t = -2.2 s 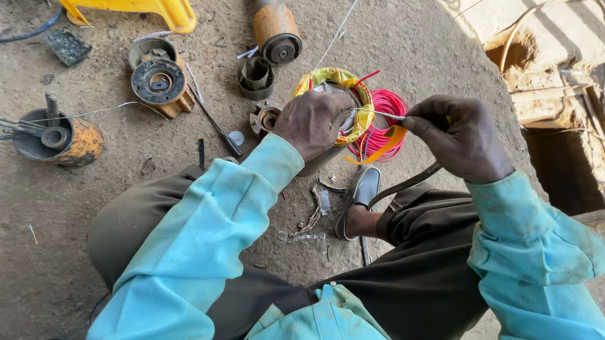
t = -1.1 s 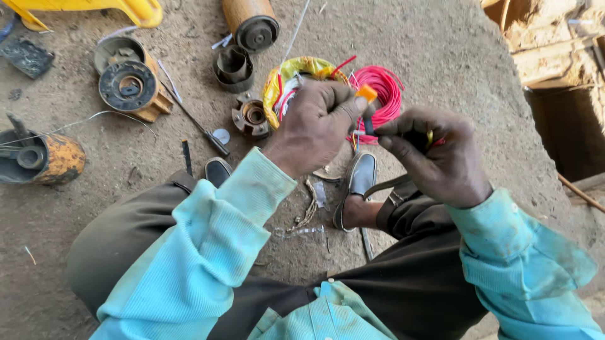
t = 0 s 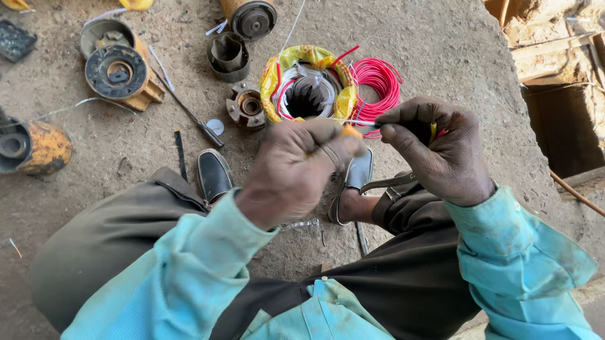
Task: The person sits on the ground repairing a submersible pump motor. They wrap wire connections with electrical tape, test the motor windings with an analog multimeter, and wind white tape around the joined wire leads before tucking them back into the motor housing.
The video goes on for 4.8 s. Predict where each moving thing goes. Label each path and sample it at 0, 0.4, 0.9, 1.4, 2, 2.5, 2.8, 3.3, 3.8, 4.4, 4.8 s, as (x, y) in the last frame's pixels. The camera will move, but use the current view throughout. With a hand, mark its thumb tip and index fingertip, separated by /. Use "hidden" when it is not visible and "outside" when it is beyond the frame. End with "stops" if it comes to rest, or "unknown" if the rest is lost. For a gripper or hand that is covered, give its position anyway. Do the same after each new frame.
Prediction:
black tape strip with orange backing: (352, 132) (354, 101) (351, 143) (345, 90) (346, 143) (342, 91) (356, 108) (337, 144) (341, 98) (341, 139) (338, 89)
dark three-core cable: (393, 181) (378, 185) (383, 182) (383, 183) (388, 185) (382, 185) (373, 187) (382, 184) (374, 185) (382, 181) (375, 183)
white motor lead wire: (352, 121) (349, 137) (334, 119) (343, 130) (333, 123) stops
left hand: (355, 141)/(362, 154) (355, 110)/(355, 126) (361, 156)/(361, 121) (336, 94)/(349, 107) (359, 152)/(348, 122) (339, 99)/(353, 110) (354, 99)/(353, 104) (363, 148)/(368, 140) (349, 102)/(348, 113) (359, 146)/(365, 138) (343, 92)/(349, 104)
right hand: (387, 131)/(381, 122) (367, 144)/(367, 126) (372, 136)/(368, 126) (371, 142)/(369, 136) (371, 133)/(365, 127) (368, 140)/(368, 133) (360, 142)/(361, 131) (371, 134)/(364, 126) (364, 139)/(363, 129) (371, 131)/(364, 123) (369, 131)/(368, 123)

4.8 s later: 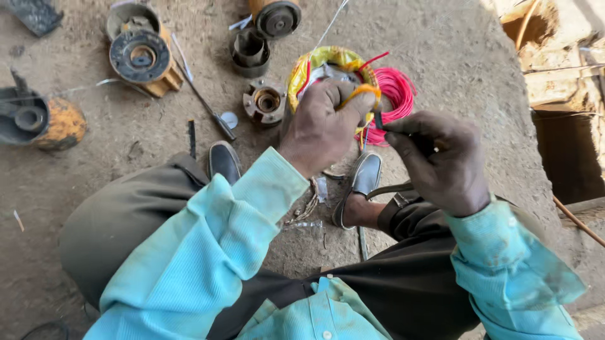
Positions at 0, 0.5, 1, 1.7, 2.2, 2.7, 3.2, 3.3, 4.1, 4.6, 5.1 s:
black tape strip with orange backing: (366, 93) (357, 170) (362, 148) (373, 111) (366, 144) (369, 102) (366, 127) (370, 126) (375, 140) (341, 169) (368, 96)
left hand: (372, 96)/(375, 109) (363, 140)/(355, 147) (374, 153)/(378, 154) (377, 106)/(371, 122) (379, 150)/(386, 141) (371, 97)/(375, 115) (373, 144)/(363, 136) (379, 150)/(382, 136) (382, 151)/(388, 129) (370, 98)/(374, 119) (362, 95)/(357, 111)
right hand: (392, 137)/(392, 129) (385, 137)/(385, 128) (388, 144)/(386, 134) (381, 143)/(380, 132) (388, 136)/(379, 128) (386, 139)/(389, 126) (389, 133)/(382, 125) (391, 137)/(381, 129) (395, 140)/(390, 130) (390, 141)/(390, 134) (384, 141)/(386, 133)

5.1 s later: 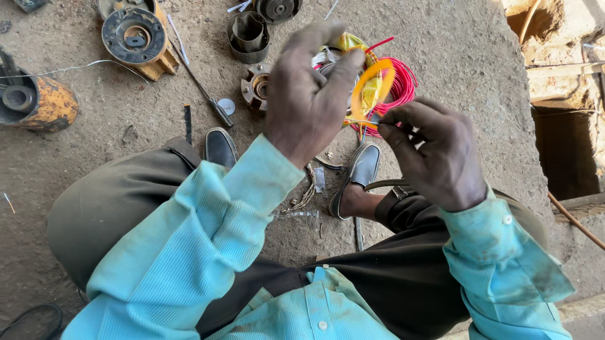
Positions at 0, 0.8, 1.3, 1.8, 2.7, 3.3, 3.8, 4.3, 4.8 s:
black tape strip with orange backing: (371, 80) (377, 100) (357, 120) (377, 134) (384, 136) (352, 157) (327, 170) (356, 158) (423, 152)
dark three-core cable: (389, 182) (389, 180) (394, 183) (398, 181) (397, 181) (406, 178) (413, 176) hidden hidden
left hand: (365, 79)/(358, 97) (374, 89)/(373, 110) (349, 72)/(345, 70) (371, 139)/(378, 126) (372, 135)/(376, 133) (316, 143)/(335, 137) (309, 142)/(313, 126) (331, 139)/(336, 139) (382, 131)/(372, 139)
right hand: (385, 128)/(387, 119) (392, 127)/(393, 122) (389, 120)/(391, 111) (392, 124)/(384, 116) (392, 134)/(382, 124) (345, 156)/(348, 142) (359, 179)/(365, 162) (360, 158)/(362, 135) (382, 141)/(382, 131)

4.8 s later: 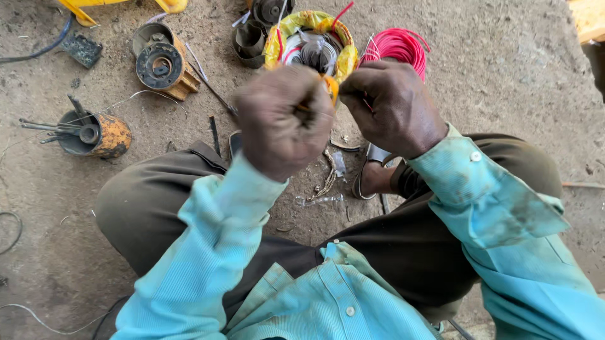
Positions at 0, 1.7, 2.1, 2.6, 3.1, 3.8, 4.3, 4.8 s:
black tape strip with orange backing: (330, 88) (231, 278) hidden hidden hidden hidden hidden hidden
orange-brown cable: (583, 185) (583, 185) (583, 185) (583, 185) (583, 185) (489, 178) (557, 213) (540, 243)
left hand: (313, 84)/(310, 95) (212, 245)/(206, 241) (179, 233)/(183, 230) (217, 215)/(215, 203) (334, 193)/(340, 183) (347, 193)/(340, 181) (337, 205)/(333, 187) (336, 227)/(335, 200)
right hand: (343, 101)/(341, 92) (378, 87)/(382, 75) (515, 101)/(518, 88) (450, 216)/(455, 211) (450, 209)/(463, 216) (465, 190)/(469, 193) (565, 202)/(551, 198) (488, 220)/(485, 201)

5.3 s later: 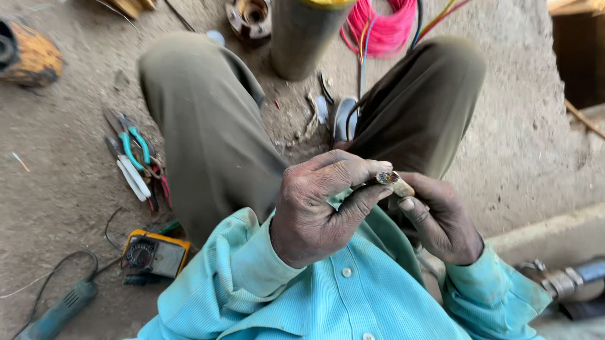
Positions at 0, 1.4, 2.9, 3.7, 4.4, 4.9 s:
orange-brown cable: (397, 184) (444, 183) (436, 176) (429, 166) (403, 165) (392, 164)
left hand: (390, 187)/(387, 171) (417, 230)/(424, 206) (404, 229)/(419, 213) (398, 223)/(403, 203) (399, 193)/(396, 204) (342, 164)/(352, 174)
right hand: (401, 200)/(386, 182) (432, 231)/(392, 191) (428, 221)/(391, 186) (417, 215)/(390, 183) (397, 204)/(384, 173) (399, 201)/(383, 175)

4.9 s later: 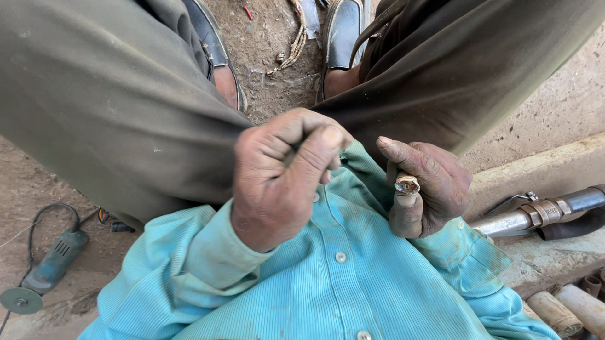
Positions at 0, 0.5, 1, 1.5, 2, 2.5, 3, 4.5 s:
orange-brown cable: (406, 185) (422, 147) (424, 135) (427, 124) (429, 113) (418, 137) (414, 133) (375, 146)
yellow analog multimeter: hidden hidden (110, 208) (107, 206) (115, 196) (95, 209) (211, 211) (211, 230)
left hand: (329, 135)/(344, 147) outside (145, 191)/(143, 185) (138, 181)/(109, 203) (118, 170)/(91, 203) (149, 250)/outside (199, 231)/(224, 175) (205, 175)/(207, 153)
right hand: (404, 185)/(386, 139) (430, 146)/(415, 111) (435, 75)/(415, 63) (446, 62)/(425, 56) (434, 119)/(413, 106) (414, 146)/(391, 117) (409, 140)/(388, 119) (377, 152)/(355, 126)

